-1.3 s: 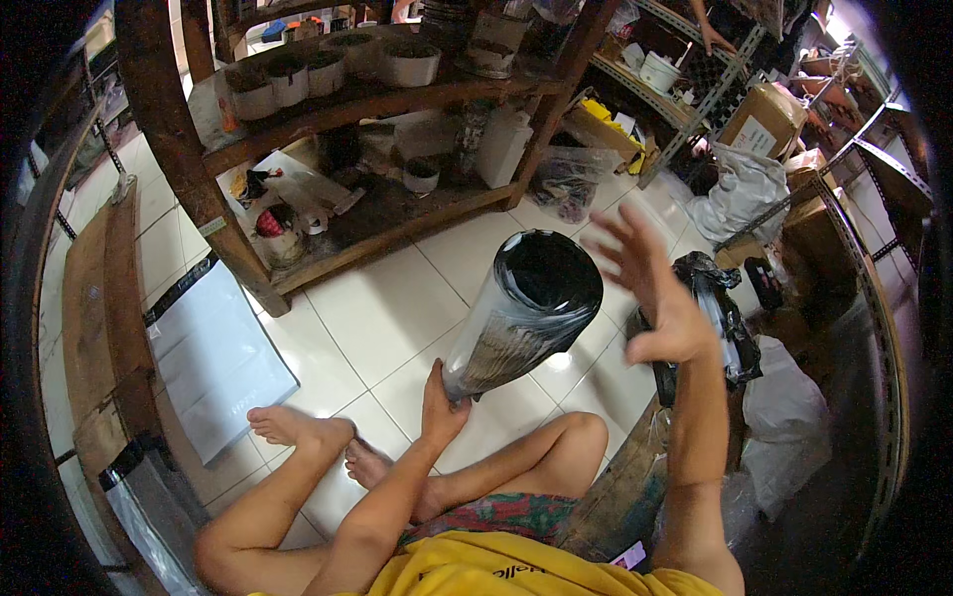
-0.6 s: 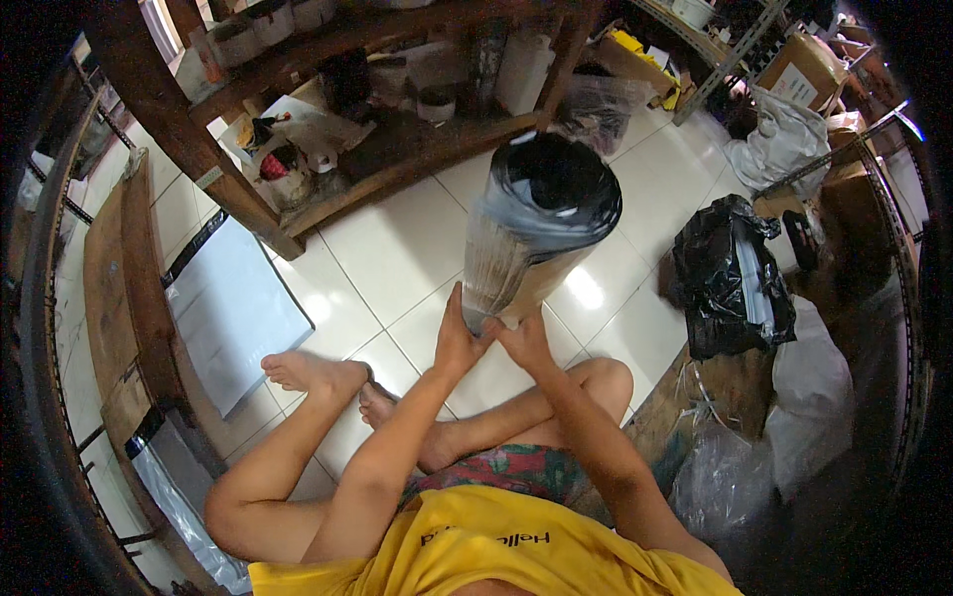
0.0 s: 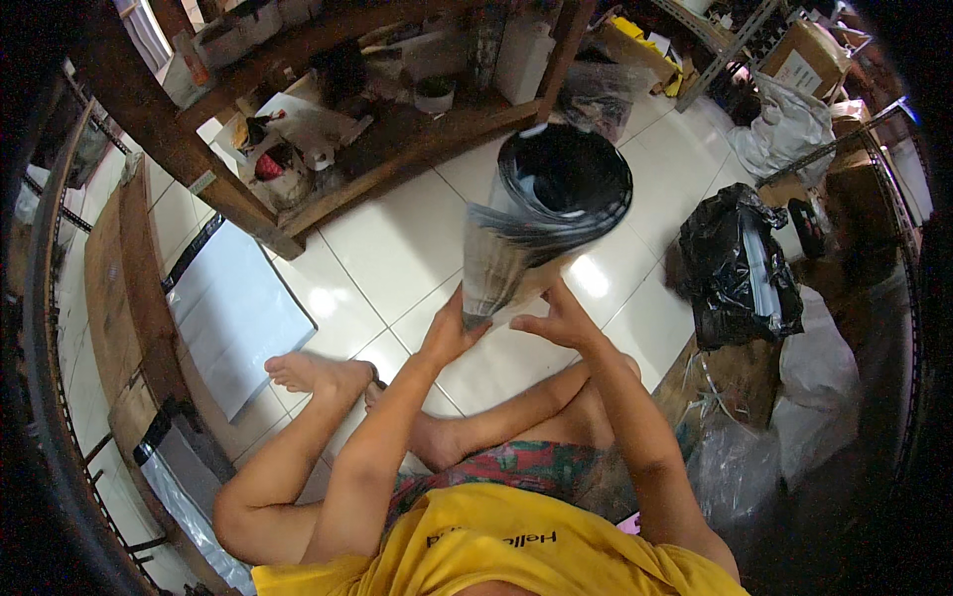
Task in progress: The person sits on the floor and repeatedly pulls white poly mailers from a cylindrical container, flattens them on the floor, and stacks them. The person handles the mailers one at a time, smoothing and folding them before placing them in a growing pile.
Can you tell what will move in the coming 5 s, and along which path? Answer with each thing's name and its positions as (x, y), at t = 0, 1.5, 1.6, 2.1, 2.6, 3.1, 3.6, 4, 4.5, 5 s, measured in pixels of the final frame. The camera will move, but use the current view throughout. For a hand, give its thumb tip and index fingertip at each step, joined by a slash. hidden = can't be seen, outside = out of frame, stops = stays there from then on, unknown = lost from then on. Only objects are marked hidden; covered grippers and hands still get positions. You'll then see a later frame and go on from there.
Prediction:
bundle of white poly mailers with black flaps: (533, 235) (543, 244) (546, 246) (549, 248) (547, 252) (554, 247) (558, 238) (557, 235) (556, 233) (539, 238)
left hand: (488, 330)/(469, 281) (511, 330)/(466, 276) (514, 329)/(468, 277) (514, 325)/(471, 278) (514, 324)/(471, 274) (521, 327)/(471, 273) stops
right hand: (508, 324)/(530, 254) (565, 158)/(555, 123) (572, 155)/(561, 126) (586, 178)/(573, 154) (604, 217)/(572, 164) (595, 196)/(540, 161) (617, 188)/(584, 133) (596, 179)/(546, 128) (583, 172)/(541, 119) (600, 142)/(591, 116)

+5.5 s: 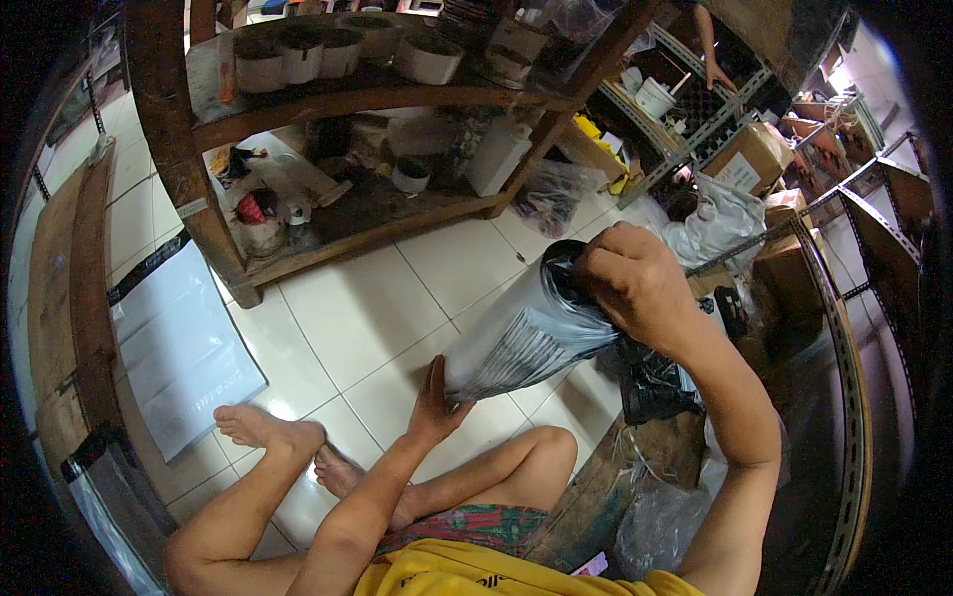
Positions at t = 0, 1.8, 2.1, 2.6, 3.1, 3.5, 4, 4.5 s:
right hand: (592, 286)/(586, 269) (575, 291)/(544, 254) (572, 295)/(539, 273) (590, 262)/(575, 214) (577, 250)/(569, 222) (584, 263)/(585, 246) (598, 291)/(582, 262) (578, 276)/(539, 249)

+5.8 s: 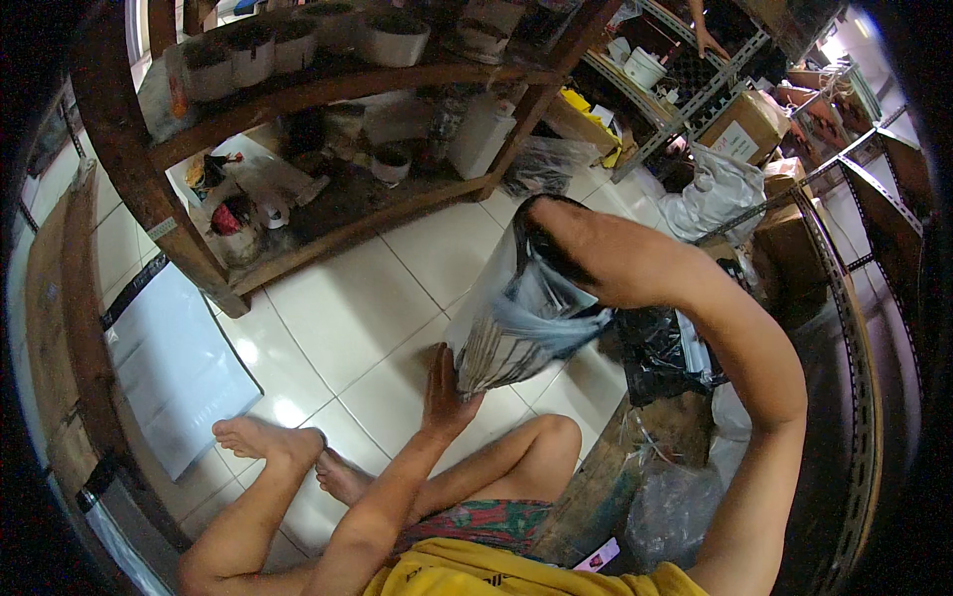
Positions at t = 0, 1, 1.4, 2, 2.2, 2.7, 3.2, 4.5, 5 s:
bundle of white poly mailers with black flaps: (521, 305) (533, 302) (524, 295) (513, 308) (485, 299) (418, 337) (437, 347) (429, 344) (415, 343)
left hand: (483, 389)/(446, 350) (482, 388)/(449, 347) (481, 382)/(447, 340) (482, 383)/(472, 351) (467, 378)/(460, 360) (425, 382)/(420, 336) (458, 395)/(446, 373) (398, 391)/(383, 390) (396, 398)/(366, 389)
right hand: (569, 260)/(538, 212) (545, 211)/(548, 163) (532, 202)/(540, 156) (558, 326)/(576, 285) (478, 363)/(491, 325) (431, 341)/(436, 343) (466, 364)/(470, 356) (483, 283)/(479, 255) (477, 292)/(471, 272)

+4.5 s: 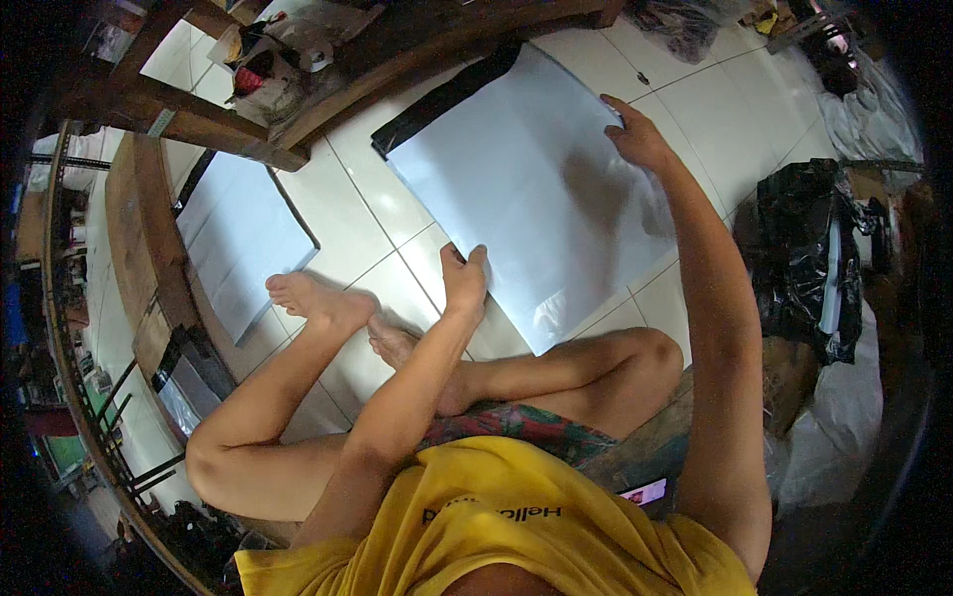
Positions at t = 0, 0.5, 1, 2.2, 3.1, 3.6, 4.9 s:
bundle of white poly mailers with black flaps: (529, 194) (514, 190) (497, 191) (520, 189) (527, 190) (522, 187) (506, 208)
left hand: (481, 247)/(467, 242) (479, 254)/(447, 240) (496, 269)/(464, 261) (397, 126)/(380, 117) (412, 129)/(402, 117) (409, 150)/(410, 151) (389, 214)/(367, 194)
right hand: (607, 129)/(603, 94) (601, 140)/(596, 115) (572, 116)/(562, 98) (631, 246)/(633, 260) (621, 243)/(636, 246) (638, 228)/(649, 205) (577, 261)/(604, 217)

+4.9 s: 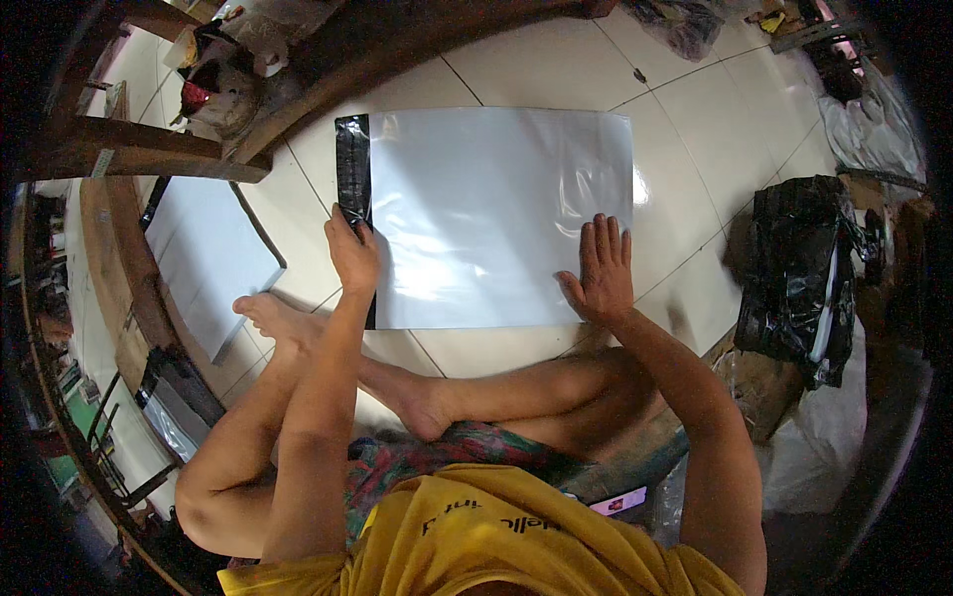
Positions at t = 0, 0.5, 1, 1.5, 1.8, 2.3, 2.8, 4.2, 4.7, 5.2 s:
left hand: (360, 223)/(335, 202) (591, 303)/(595, 258) (446, 283)/(417, 242) (444, 286)/(415, 243) (571, 207)/(553, 161) (461, 145)/(424, 110) (421, 143)/(395, 114) (448, 291)/(454, 282) (419, 290)/(427, 275) (374, 268)/(367, 248)
right hand: (561, 273)/(591, 226) (567, 272)/(587, 226) (571, 274)/(594, 225) (566, 173)/(594, 122) (564, 177)/(588, 123) (570, 174)/(590, 126) (617, 166)/(656, 147) (573, 297)/(565, 278) (630, 286)/(621, 275) (636, 265)/(634, 257)

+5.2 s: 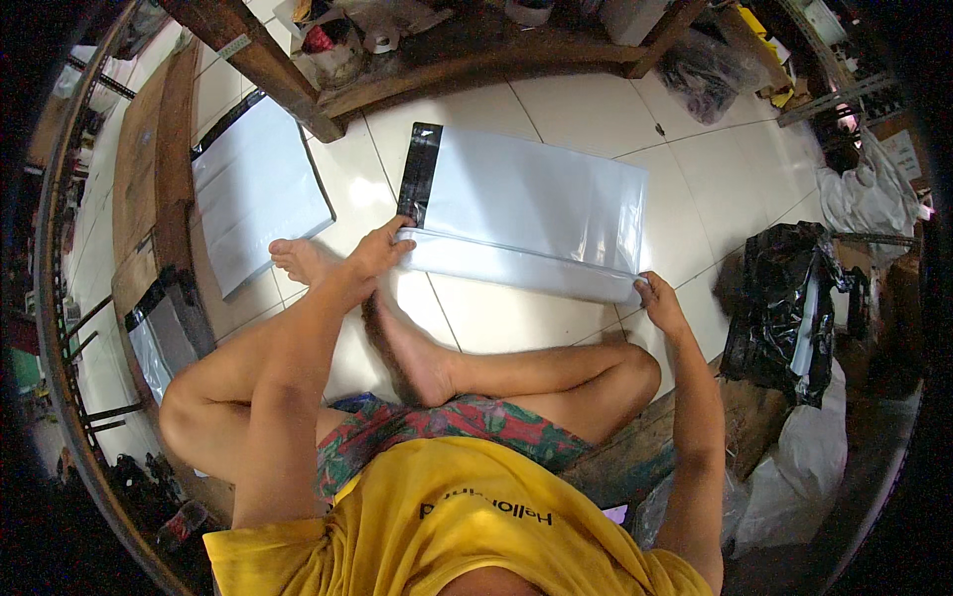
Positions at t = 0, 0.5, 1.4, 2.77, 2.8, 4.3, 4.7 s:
bundle of white poly mailers with black flaps: (524, 218) (526, 214) (523, 217) (482, 238) (477, 237) (585, 204) (613, 190)
left hand: (412, 244)/(408, 228) (415, 246)/(403, 210) (436, 267)/(442, 236) (483, 210)/(472, 216) (480, 212)/(462, 216) (515, 280)/(493, 216) (513, 266)/(495, 220)
right hand: (636, 286)/(635, 280) (619, 302)/(606, 270) (619, 295)/(619, 260) (502, 275)/(507, 251) (494, 290)/(503, 248) (482, 281)/(506, 226) (481, 249)/(496, 215)

